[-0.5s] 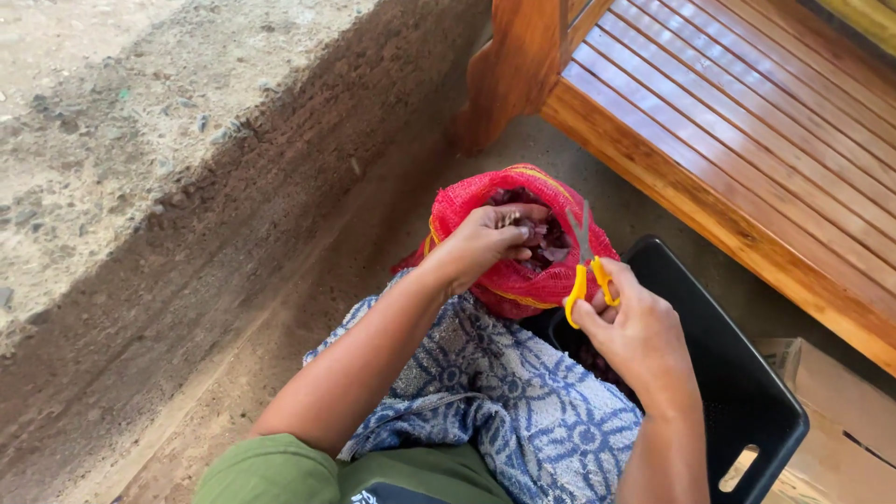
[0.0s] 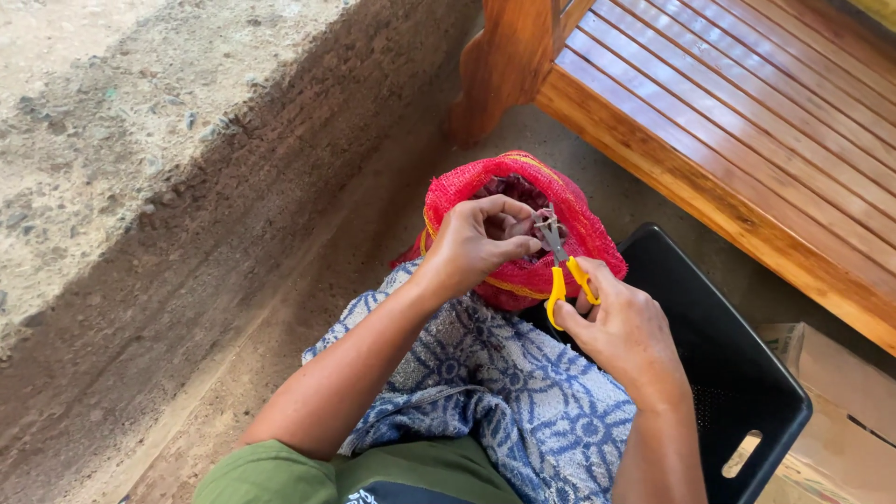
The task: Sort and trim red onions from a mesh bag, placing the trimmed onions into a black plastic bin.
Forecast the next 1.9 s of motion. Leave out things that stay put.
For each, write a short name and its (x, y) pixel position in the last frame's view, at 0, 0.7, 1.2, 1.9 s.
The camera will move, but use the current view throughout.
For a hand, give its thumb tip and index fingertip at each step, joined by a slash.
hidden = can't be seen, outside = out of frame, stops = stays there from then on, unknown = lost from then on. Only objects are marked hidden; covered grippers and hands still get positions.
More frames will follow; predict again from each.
small red onion: (528, 230) (529, 234) (525, 235) (528, 204)
left hand: (538, 245)/(533, 221) (537, 257)/(532, 233) (534, 254)/(531, 232) (515, 201)/(520, 185)
right hand: (557, 308)/(578, 261) (547, 300)/(546, 264) (556, 294)/(544, 268) (538, 294)/(578, 247)

